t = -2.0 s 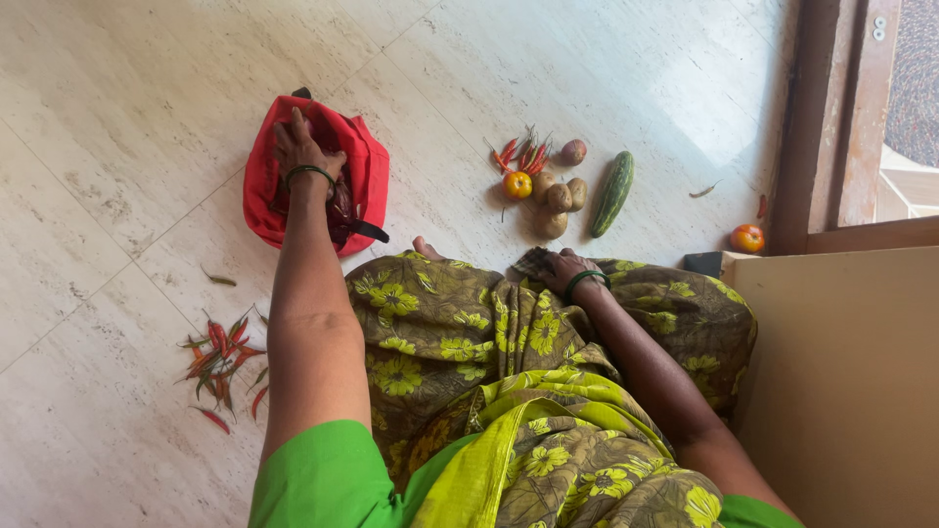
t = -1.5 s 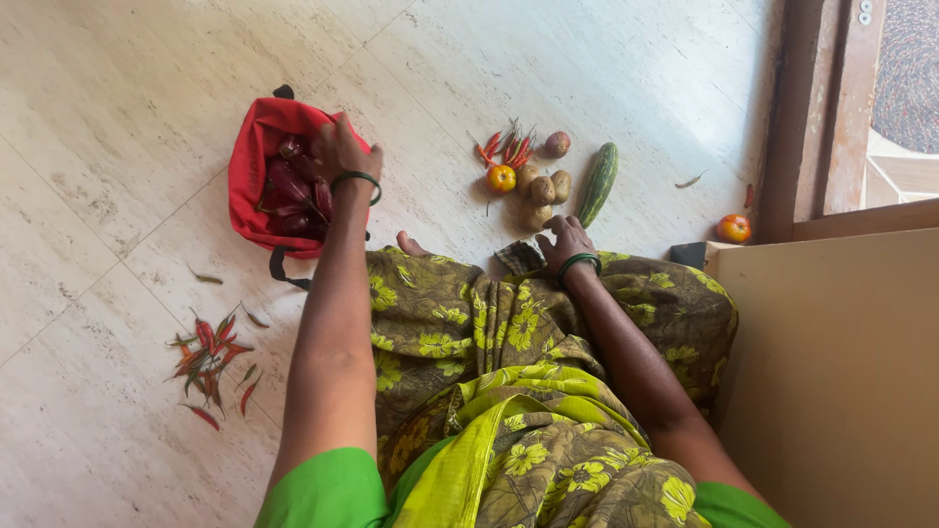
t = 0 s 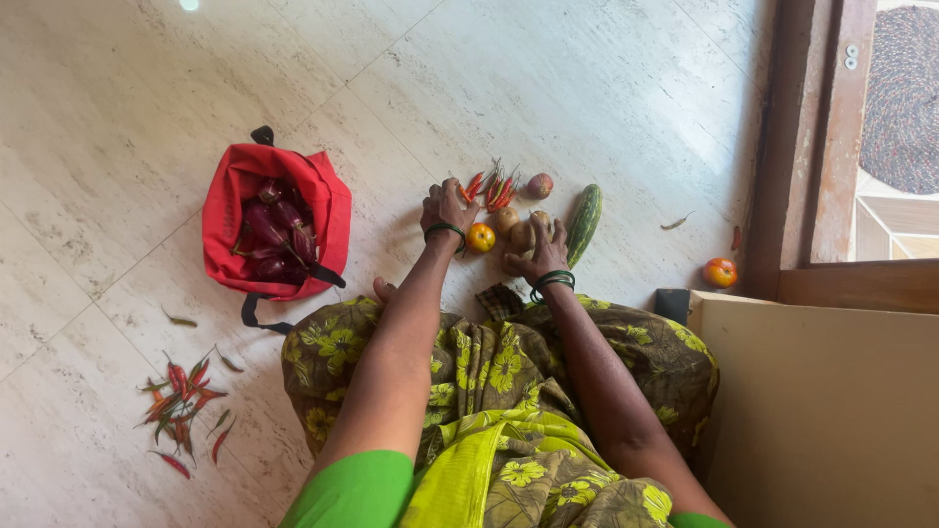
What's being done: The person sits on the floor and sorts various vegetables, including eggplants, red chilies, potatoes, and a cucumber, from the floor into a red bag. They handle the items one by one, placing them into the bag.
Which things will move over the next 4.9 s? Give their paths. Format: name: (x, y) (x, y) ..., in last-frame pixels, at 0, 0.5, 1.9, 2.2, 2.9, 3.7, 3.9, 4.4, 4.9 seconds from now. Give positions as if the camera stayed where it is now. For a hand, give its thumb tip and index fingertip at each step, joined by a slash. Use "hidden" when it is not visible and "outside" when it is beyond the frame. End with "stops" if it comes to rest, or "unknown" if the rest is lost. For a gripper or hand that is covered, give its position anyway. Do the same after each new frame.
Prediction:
small bunch of red chilies: (489, 189) (490, 181) hidden hidden (307, 190) stops
red and yellow tomato: (480, 238) (480, 238) (480, 238) (480, 238) (483, 241) (484, 276) (482, 277) (482, 269) (477, 264)
small brown potato: (521, 233) (521, 233) (521, 233) (521, 233) (506, 230) (459, 221) stops
oval brown potato: (505, 220) (505, 220) (505, 220) (505, 220) (497, 218) (492, 232) (489, 232) (490, 223) (482, 215)
knobbly brown potato: (538, 223) (538, 223) (538, 223) (538, 223) (527, 221) (506, 231) (500, 233) (484, 241) (475, 233)
left hand: (479, 207)/(457, 185) (498, 196)/(495, 176) (341, 185)/(336, 170) (320, 187)/(318, 168) (511, 247)/(488, 212) (502, 245)/(492, 241) (498, 246)/(492, 235) (494, 242)/(496, 224) (480, 231)/(475, 238)
right hand: (509, 262)/(535, 215) (502, 260)/(526, 215) (518, 262)/(533, 219) (519, 263)/(535, 219) (505, 256)/(518, 220) (492, 262)/(490, 239) (495, 254)/(494, 237) (509, 248)/(517, 211) (532, 244)/(533, 206)

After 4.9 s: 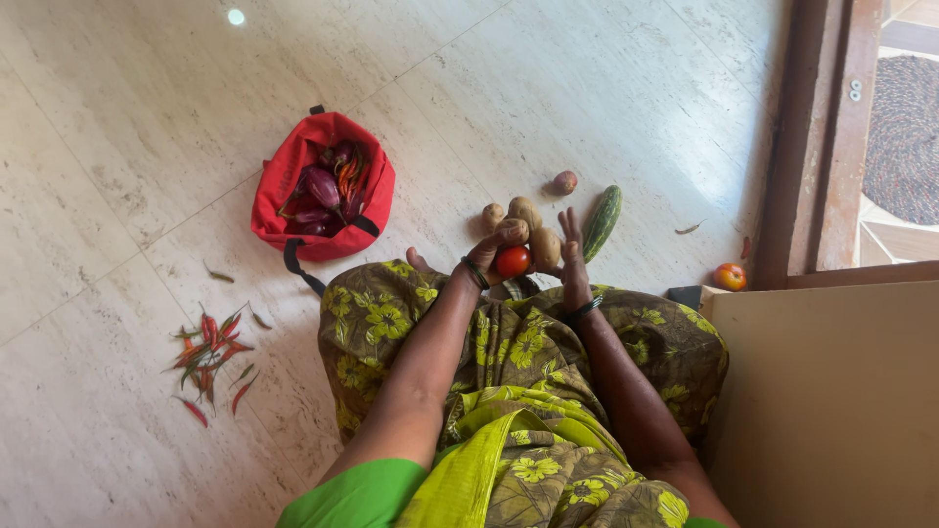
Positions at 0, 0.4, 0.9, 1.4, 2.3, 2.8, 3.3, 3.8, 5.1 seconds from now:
red and yellow tomato: (512, 261) (409, 204) (306, 240) (304, 239) hidden hidden hidden hidden hidden
oval brown potato: (524, 213) (396, 144) (285, 198) stops
knobbly brown potato: (514, 230) (396, 171) (332, 194) (293, 207) stops
large brown potato: (544, 246) (434, 177) (327, 223) (328, 205) stops
small checkered cloth: (516, 287) (516, 287) (516, 287) (516, 287) (516, 287) (514, 279) (520, 257) (545, 270) (551, 265)
left hand: (518, 228)/(511, 236) (401, 173)/(405, 169) (312, 214)/(274, 187) (260, 240)/(270, 240) (275, 229)/(264, 231) (359, 179)/(345, 167) (498, 260)/(491, 257) (502, 242)/(494, 208) (525, 225)/(517, 227)
right hand: (572, 246)/(575, 210) (591, 238)/(595, 214) (577, 239)/(583, 218) (568, 239)/(565, 224) (562, 235)/(547, 229) (509, 286)/(517, 290) (531, 259)/(537, 246) (540, 288)/(544, 276) (514, 240)/(536, 201)

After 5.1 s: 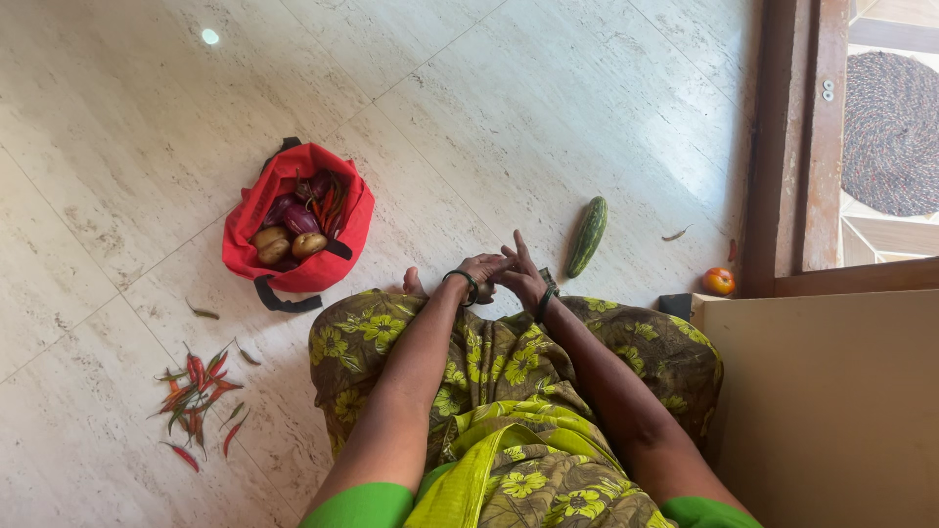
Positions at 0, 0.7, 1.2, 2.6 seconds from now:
red fabric bag: (298, 217) (298, 217) (298, 217) (277, 236)
small brown potato: hidden (354, 208) (319, 233) hidden
green cucumber: (585, 236) (584, 241) (579, 246) (292, 213)
left hand: (511, 259)/(503, 259) (369, 197)/(357, 207) (306, 238)/(277, 221) (279, 190)/(255, 192)
right hand: (501, 275)/(520, 233) (559, 267)/(600, 244) (553, 258)/(570, 256) (346, 228)/(341, 223)

